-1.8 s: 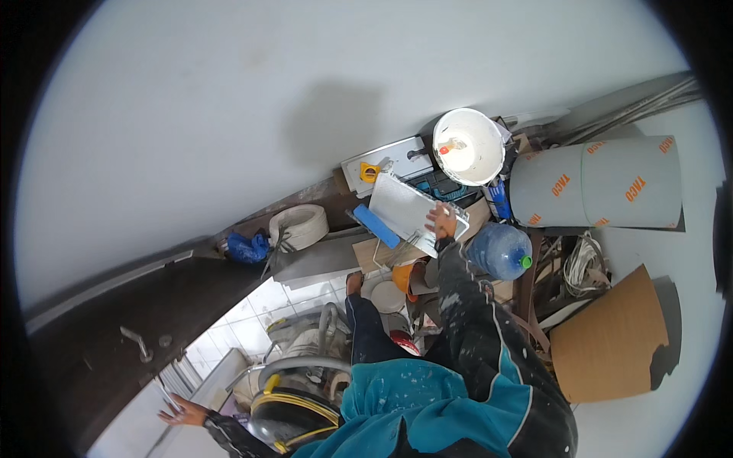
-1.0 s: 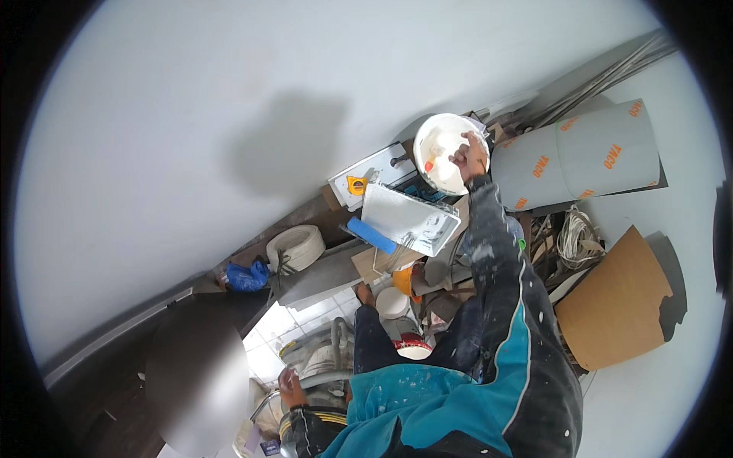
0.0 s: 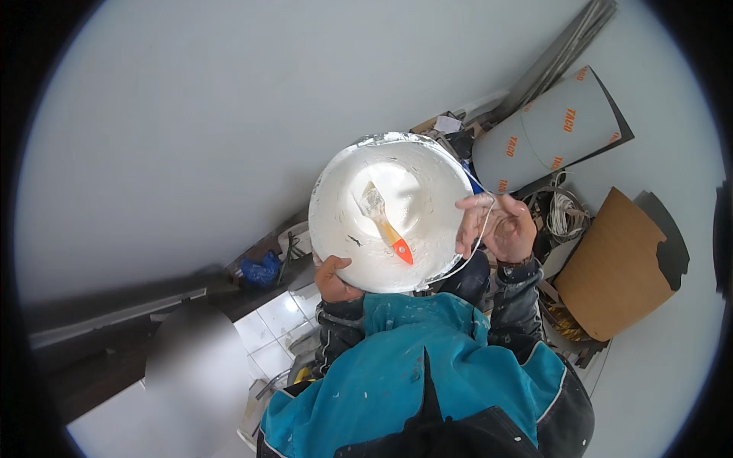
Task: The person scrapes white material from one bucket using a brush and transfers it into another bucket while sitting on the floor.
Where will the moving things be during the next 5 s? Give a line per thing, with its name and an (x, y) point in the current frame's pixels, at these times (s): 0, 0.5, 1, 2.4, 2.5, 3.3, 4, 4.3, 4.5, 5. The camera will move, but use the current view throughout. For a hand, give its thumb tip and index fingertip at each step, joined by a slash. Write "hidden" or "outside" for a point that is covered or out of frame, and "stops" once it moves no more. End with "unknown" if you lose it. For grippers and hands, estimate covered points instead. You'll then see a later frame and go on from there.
white paint-coated bucket: (392, 212) (389, 244) (401, 258) (397, 263) (394, 261) (395, 261) (398, 272) (391, 272) (370, 275) (324, 309)
paintbrush with orange-tipped handle: (385, 226) (382, 255) (393, 237) (386, 251) (383, 251) (401, 260) (406, 261) (402, 263) (370, 282) (330, 317)
left hand: (346, 262)/(331, 229) (343, 282)/(332, 250) (353, 296)/(345, 250) (357, 292)/(354, 244) (354, 291)/(352, 244) (346, 295)/(337, 248) (351, 305)/(344, 257) (346, 305)/(335, 263) (332, 311)/(320, 277) (291, 337)/(289, 328)
right hand: (506, 196)/(458, 202) (352, 322)/(328, 305) (418, 267)/(415, 244) (394, 248)/(392, 239) (386, 257)/(385, 244) (410, 277)/(405, 264) (411, 265)/(410, 251) (399, 271)/(396, 258) (369, 288)/(367, 274) (329, 327)/(319, 318)

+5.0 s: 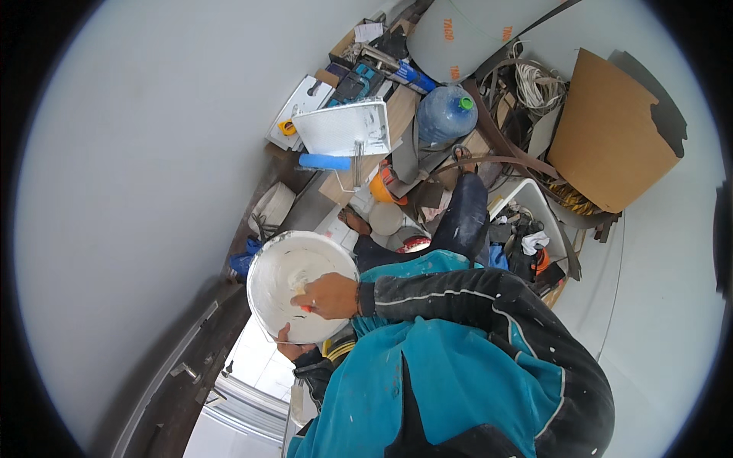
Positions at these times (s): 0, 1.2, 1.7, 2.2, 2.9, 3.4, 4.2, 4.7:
white paint-coated bucket: (302, 286) (294, 324) (326, 414) (332, 452) (310, 448) (289, 424) (255, 429) (244, 428)
paintbrush with orange-tipped handle: (304, 300) (259, 308) (305, 431) outside (300, 457) (279, 433) (244, 436) (234, 433)
left hand: (288, 325)/(286, 313) (308, 360)/(294, 348) (362, 436)/(353, 419) outside/(365, 457) (351, 455)/(337, 447) (318, 432)/(312, 428) (278, 437)/(270, 433) (266, 437)/(262, 433)
right hand: (310, 307)/(297, 302) (232, 266)/(223, 264) (202, 377)/(188, 379) (207, 342)/(188, 356) (238, 288)/(221, 288) (323, 294)/(316, 284) (306, 311)/(301, 299) (281, 309)/(282, 295)

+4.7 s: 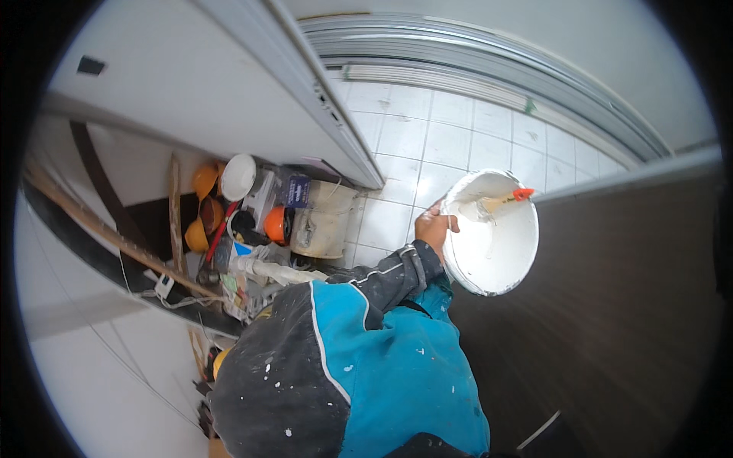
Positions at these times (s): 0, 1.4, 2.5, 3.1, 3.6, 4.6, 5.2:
white paint-coated bucket: (489, 232) (392, 207) (279, 224) (247, 244) (269, 277) (282, 272) (337, 292)
paintbrush with orange-tipped handle: (502, 202) (357, 176) (262, 216) (264, 235) (295, 281) (284, 260) (323, 271)
olive-green bucket with white interior: (238, 177) (238, 177) (238, 177) (238, 177) (254, 170) (247, 183) (321, 200)
left hand: (451, 226)/(451, 195) (400, 250)/(367, 246) (291, 264)/(271, 264) (273, 296)/(277, 300) (299, 325)/(309, 331) (317, 319)/(310, 316) (367, 339)/(352, 336)
right hand: (455, 299)/(455, 300) (381, 161)/(356, 145) (274, 201)/(261, 204) (253, 170)/(260, 167) (268, 180)/(271, 178) (270, 176)/(269, 167) (352, 184)/(344, 177)

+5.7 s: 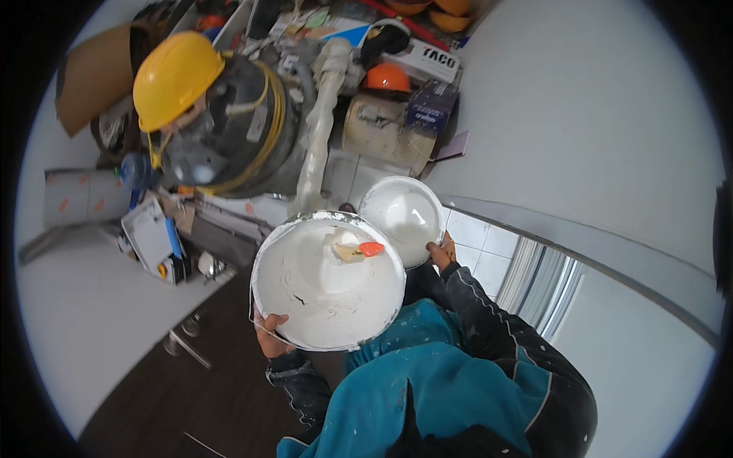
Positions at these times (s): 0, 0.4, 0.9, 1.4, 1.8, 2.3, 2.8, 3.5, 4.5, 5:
white paint-coated bucket: (328, 281) (334, 288) (342, 244) (350, 226) (358, 227) stops
paintbrush with orange-tipped handle: (355, 251) (339, 265) (346, 229) (357, 213) hidden hidden hidden hidden hidden hidden
olive-green bucket with white interior: (402, 220) (412, 223) (398, 198) (397, 199) (394, 197) (358, 180) (350, 179) (333, 216) (358, 227) (355, 228)
left hand: (283, 318)/(270, 286) (320, 324)/(305, 314) (333, 267)/(323, 263) (336, 242)/(331, 239) (325, 243)/(320, 237) (387, 223)/(360, 202) (345, 201)/(339, 192) (324, 244)/(311, 229) (346, 240)/(337, 222) (345, 241)/(334, 223)
right hand: (429, 244)/(433, 225) (435, 242)/(438, 226) (422, 214)/(426, 201) (420, 211)/(422, 201) (420, 205)/(420, 191) (381, 192)/(380, 184) (367, 206)/(365, 192) (373, 191)/(368, 187) (370, 222)/(360, 223) (370, 218)/(359, 213)

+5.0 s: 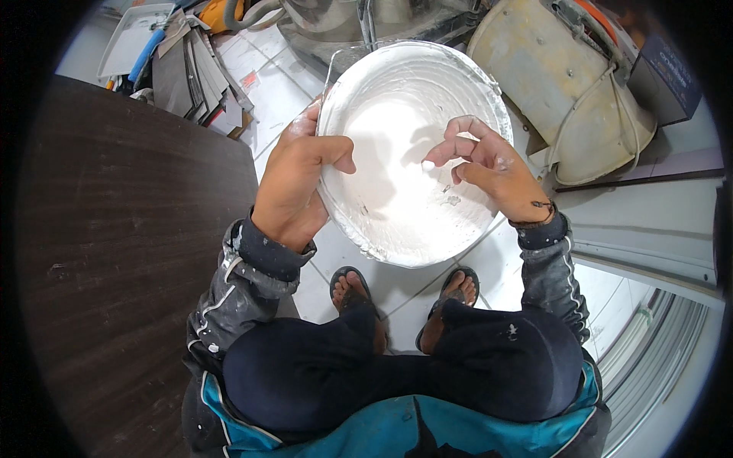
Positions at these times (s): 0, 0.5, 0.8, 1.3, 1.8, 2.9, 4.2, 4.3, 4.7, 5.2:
olive-green bucket with white interior: (412, 155) (403, 155) (393, 157) (366, 148) (371, 142) (341, 133) (360, 148) (360, 148) (364, 153) (369, 154)
left hand: (351, 165)/(359, 96) (338, 164)/(347, 98) (328, 165)/(334, 100) (289, 180)/(290, 120) (302, 180)/(300, 127) (267, 174)/(246, 135) (298, 169)/(295, 138) (297, 169)/(292, 137) (306, 177)/(302, 145) (302, 176)/(302, 145)
right hand: (465, 171)/(443, 136) (444, 184)/(414, 141) (444, 183)/(416, 143) (476, 112)/(480, 69) (445, 130)/(441, 96) (444, 162)/(456, 95) (442, 180)/(446, 137) (442, 179)/(446, 137) (439, 186)/(453, 143) (427, 194)/(452, 145)

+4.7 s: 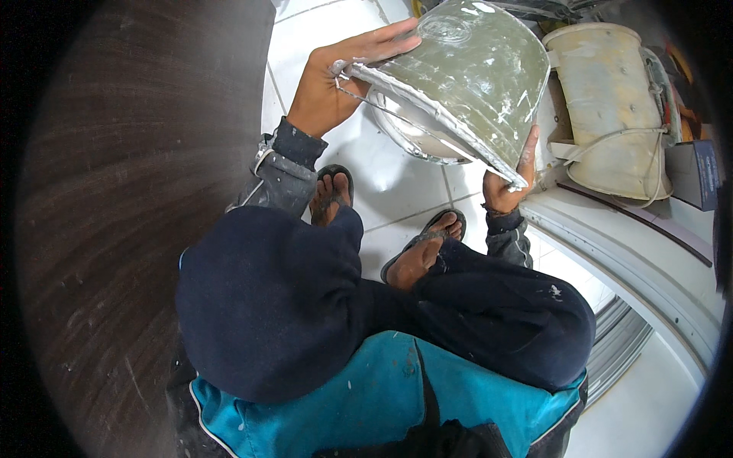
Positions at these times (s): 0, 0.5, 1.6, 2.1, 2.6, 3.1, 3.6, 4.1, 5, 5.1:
olive-green bucket with white interior: (463, 82) (472, 88) (456, 116) (442, 125) (437, 117) stops
left hand: (395, 73)/(421, 42) (392, 70)/(422, 42) (376, 93)/(403, 55) (368, 93)/(387, 62) (362, 71)/(373, 67) (377, 81)/(387, 61) (381, 96)/(395, 61) stops
right hand: (498, 145)/(537, 122) (487, 147)/(541, 127) (528, 147)/(499, 135) (472, 167)/(514, 129) (472, 163)/(501, 136) (477, 169)/(503, 138) (536, 137)/(518, 126) (538, 137)/(516, 120) (537, 134)/(516, 117) (543, 136)/(523, 117)

